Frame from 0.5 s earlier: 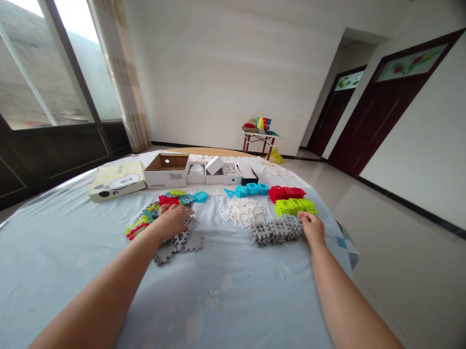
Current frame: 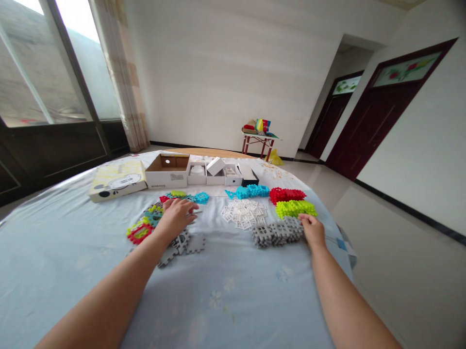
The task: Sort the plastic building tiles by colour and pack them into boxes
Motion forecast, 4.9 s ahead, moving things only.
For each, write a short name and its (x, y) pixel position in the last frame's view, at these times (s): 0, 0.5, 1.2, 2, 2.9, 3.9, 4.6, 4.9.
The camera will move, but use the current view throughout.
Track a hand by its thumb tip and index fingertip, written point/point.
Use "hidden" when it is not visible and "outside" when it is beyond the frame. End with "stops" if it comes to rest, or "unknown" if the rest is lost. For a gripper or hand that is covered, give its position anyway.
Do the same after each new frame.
solid grey square tile: (195, 243) (195, 243) (195, 243) (200, 241) (207, 233) (268, 227) stops
solid red tile: (172, 202) (172, 202) (172, 202) (172, 202) (172, 202) (172, 202) (175, 201) (206, 214)

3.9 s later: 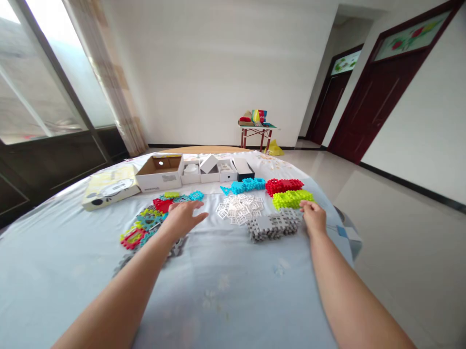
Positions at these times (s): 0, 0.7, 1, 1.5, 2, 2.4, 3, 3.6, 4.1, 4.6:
solid red tile: (163, 205) (165, 203) (199, 213) (198, 216) (203, 211) (264, 177) (274, 181) (273, 185) stops
left hand: (208, 213)/(204, 206) (173, 206)/(172, 210) (192, 207)/(191, 214) (199, 224)/(192, 216) (202, 216)/(197, 208) (266, 181)/(258, 177) (279, 182)/(268, 175) (254, 174)/(250, 170) (189, 190)/(186, 190) (196, 199)/(192, 192)

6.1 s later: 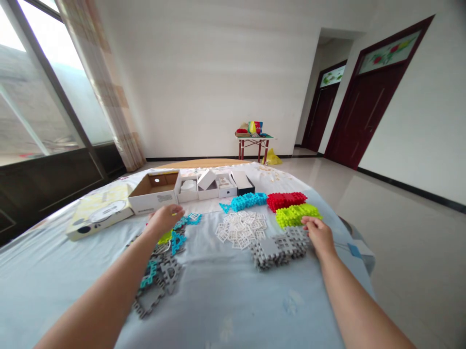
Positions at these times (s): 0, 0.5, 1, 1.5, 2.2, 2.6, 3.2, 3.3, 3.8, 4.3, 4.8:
blue open-centre tile: (192, 219) (197, 218) (199, 218) (197, 221) (212, 213) (213, 219) (222, 206) (231, 199) (240, 201) stops
lime green tile: (167, 215) (167, 215) (167, 215) (167, 215) (167, 215) (167, 215) (167, 215) (167, 215) (167, 215) (167, 215) (182, 209)

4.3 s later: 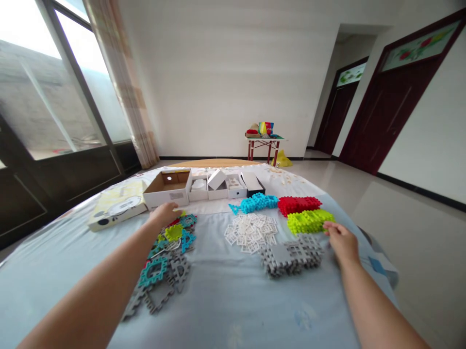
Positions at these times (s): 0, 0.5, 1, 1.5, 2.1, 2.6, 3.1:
lime green tile: (180, 212) (192, 208) (207, 225) (275, 212) (297, 217) stops
left hand: (183, 212)/(180, 210) (191, 209)/(190, 212) (206, 232)/(208, 222) (283, 222)/(277, 205) (263, 205)/(258, 203) (207, 223)/(204, 221) (203, 223)/(200, 221)
right hand: (329, 229)/(324, 225) (329, 228)/(324, 224) (330, 226)/(324, 222) (330, 225)/(323, 220) (330, 226)/(323, 221) (338, 222)/(335, 217) (321, 210)/(323, 207)

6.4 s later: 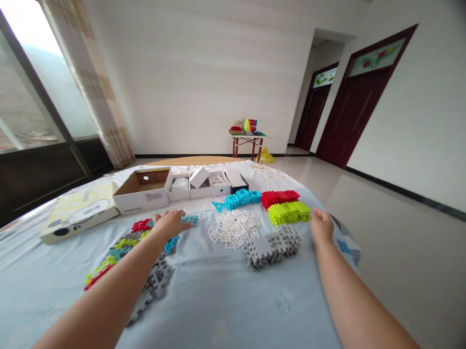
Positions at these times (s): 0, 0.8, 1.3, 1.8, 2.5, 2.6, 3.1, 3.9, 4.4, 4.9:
blue tile with grey centre: (189, 220) (227, 192) (233, 199) (233, 199) (233, 199) (233, 199) (233, 199) hidden hidden hidden
blue tile with grey centre: hidden hidden hidden (159, 223) (189, 230) (189, 230) (200, 214) (235, 198) stops
blue triangular tile: (171, 244) (171, 244) (171, 244) (171, 244) (171, 244) (171, 244) (171, 244) (171, 244) (172, 236) (195, 233)
left hand: (191, 223)/(185, 216) (228, 200)/(224, 188) (191, 197)/(188, 194) (164, 226)/(159, 220) (187, 216)/(182, 221) (188, 219)/(186, 214) (199, 221)/(198, 208) (204, 196)/(201, 194) (170, 244)/(174, 232) (194, 237)/(190, 225)

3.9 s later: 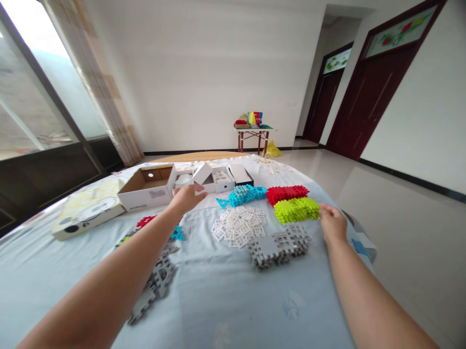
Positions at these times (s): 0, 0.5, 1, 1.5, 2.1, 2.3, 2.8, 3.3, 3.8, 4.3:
blue triangular tile: (177, 234) (174, 234) (198, 231) (205, 209) (225, 203) stops
blue square frame tile: (130, 285) (130, 285) (130, 285) (130, 285) (130, 285) (130, 285) (130, 285) (130, 285) (155, 257) (186, 243)
left hand: (206, 193)/(204, 190) (174, 241)/(178, 229) (197, 234)/(193, 222) (208, 213)/(199, 212) (172, 210)/(169, 212) (142, 225)/(143, 223) (140, 234)/(147, 230) (131, 235)/(135, 232) stops

